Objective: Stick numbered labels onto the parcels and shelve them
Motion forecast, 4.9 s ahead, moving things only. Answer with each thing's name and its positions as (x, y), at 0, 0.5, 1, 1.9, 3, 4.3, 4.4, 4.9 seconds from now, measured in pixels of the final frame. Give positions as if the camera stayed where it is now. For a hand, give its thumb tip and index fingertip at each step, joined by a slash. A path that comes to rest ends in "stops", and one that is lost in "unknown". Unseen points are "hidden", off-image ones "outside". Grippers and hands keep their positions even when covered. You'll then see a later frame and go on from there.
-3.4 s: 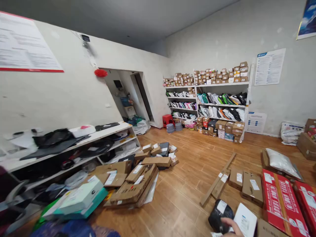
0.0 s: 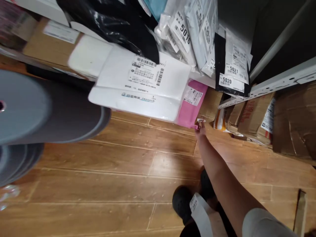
right hand: (201, 120)/(197, 121) (196, 166)/(201, 165) unknown

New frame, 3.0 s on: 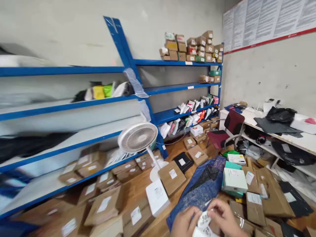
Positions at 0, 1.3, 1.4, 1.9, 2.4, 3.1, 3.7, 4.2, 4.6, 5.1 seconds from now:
long strip of numbered labels: (203, 228) (182, 103) (181, 100) (179, 88) (179, 80) (179, 80) (178, 78) (177, 75) stops
label 5007: (204, 219) (180, 99) (179, 95) (174, 73) (176, 60) stops
label 5008: hidden hidden hidden (176, 78) (177, 70) (177, 68) (176, 63) (173, 47) (175, 51) (175, 51)
label 5009: hidden hidden hidden (177, 82) (176, 74) (176, 72) (174, 66) (172, 57) (171, 56) (172, 38)
label 5011: hidden hidden hidden (178, 82) (179, 75) (178, 73) (177, 70) (175, 62) (175, 63) (176, 60)
label 5012: hidden hidden hidden (180, 85) (180, 76) (179, 76) (177, 73) (175, 66) (175, 66) (176, 63)
label 5013: hidden hidden hidden (181, 88) (180, 79) (179, 77) (177, 76) (175, 69) (175, 70) (176, 66)
label 5014: hidden hidden hidden (182, 89) (181, 81) (179, 80) (178, 78) (176, 73) (176, 73) (176, 70)
label 5015: hidden hidden hidden (182, 91) (182, 82) (180, 82) (179, 80) (177, 76) (177, 76) (176, 72)
right hand: (209, 215)/(207, 216) (182, 98)/(181, 99) (181, 94)/(181, 95) (176, 71)/(175, 72) (175, 61)/(174, 59) (176, 67)/(176, 67) (176, 62)/(176, 62) (173, 45)/(174, 44) (172, 58)/(173, 57) (174, 44)/(174, 44)

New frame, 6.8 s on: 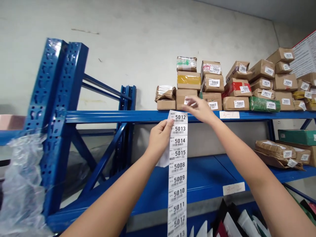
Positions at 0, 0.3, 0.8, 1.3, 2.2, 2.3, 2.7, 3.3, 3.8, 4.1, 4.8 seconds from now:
long strip of numbered labels: (178, 172) (182, 171) (187, 157) (183, 155) (170, 140) (169, 139) (173, 141) (189, 149) (200, 150) (181, 157) (178, 147)
label 5012: (179, 118) (182, 115) (190, 86) stops
label 5013: (179, 130) (183, 126) (186, 111) (183, 107) (178, 85) (177, 83) (181, 86) (190, 99) (186, 111) (174, 123) (170, 87)
label 5014: (178, 142) (182, 138) (186, 121) (183, 118) (174, 93) (174, 91) (178, 93) (189, 112) (188, 121) (177, 132) (173, 100)
label 5015: (178, 154) (182, 151) (186, 131) (183, 128) (173, 100) (172, 98) (176, 101) (189, 123) (191, 132) (179, 143) (175, 109)
left hand: (177, 119)/(178, 125) (186, 118)/(182, 120) (185, 114)/(182, 122) (183, 109)/(182, 118) unknown
right hand: (184, 108)/(184, 102) (184, 116)/(185, 114) (192, 83)/(191, 84) (180, 108)/(183, 105) (190, 86)/(194, 88) (189, 86)/(195, 85) (191, 87)/(195, 84) (190, 98)/(193, 97) (188, 77)/(188, 78) (169, 82)/(173, 78) (175, 82)/(170, 84)

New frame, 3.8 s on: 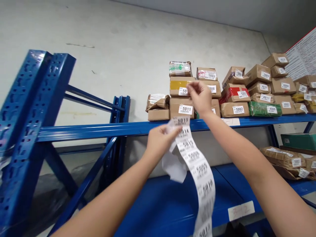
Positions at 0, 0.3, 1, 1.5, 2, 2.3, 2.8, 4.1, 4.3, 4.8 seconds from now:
long strip of numbered labels: (198, 168) (176, 178) (173, 164) (162, 164) (161, 178) (160, 195) (163, 207) outside outside (140, 203)
label 5013: (181, 122) (167, 137) (161, 96) (177, 68) (185, 70) stops
label 5014: (183, 133) (172, 147) (168, 109) (165, 116) (163, 118) (162, 136) (161, 114) stops
label 5015: (187, 145) (174, 160) (168, 120) (164, 125) (165, 129) (163, 148) (161, 154) (146, 149) (131, 142) (149, 100)
left hand: (183, 129)/(178, 134) (168, 143)/(165, 150) (165, 124)/(162, 127) (159, 127)/(158, 128) (158, 129)/(159, 132) (163, 141)/(162, 142) (163, 165)/(160, 167) (146, 152)/(148, 155) (127, 140)/(122, 158) (135, 119)/(118, 138)
right hand: (183, 84)/(183, 86) (160, 90)/(165, 86) (168, 91)/(162, 92) (187, 66)/(181, 61) (157, 113)/(158, 107) (162, 137)/(165, 134) (163, 112)/(162, 114) (139, 148)/(152, 145) (130, 137)/(144, 137) (153, 100)/(153, 101)

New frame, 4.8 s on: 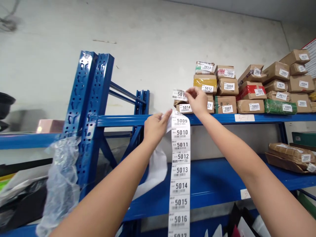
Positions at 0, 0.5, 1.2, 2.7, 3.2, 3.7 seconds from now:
long strip of numbered labels: (180, 171) (183, 172) (187, 173) hidden hidden hidden
label 5015: (180, 95) (181, 96) (191, 107) hidden hidden outside
small crumpled brown parcel with white shipping label: (181, 99) (180, 96) (180, 97) outside outside outside
right hand: (183, 95)/(183, 96) (186, 93)/(185, 93) (188, 100)/(193, 101) outside outside outside

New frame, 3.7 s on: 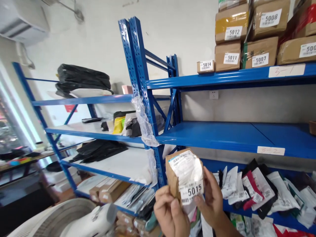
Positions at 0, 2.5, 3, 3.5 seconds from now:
label 5015: (192, 192) (200, 47) (200, 51) (201, 53)
small crumpled brown parcel with white shipping label: (185, 176) (201, 49) (201, 53) (202, 52)
right hand: (195, 200)/(205, 172) (198, 62)/(203, 40) (194, 61)/(198, 40) (199, 225)/(182, 183)

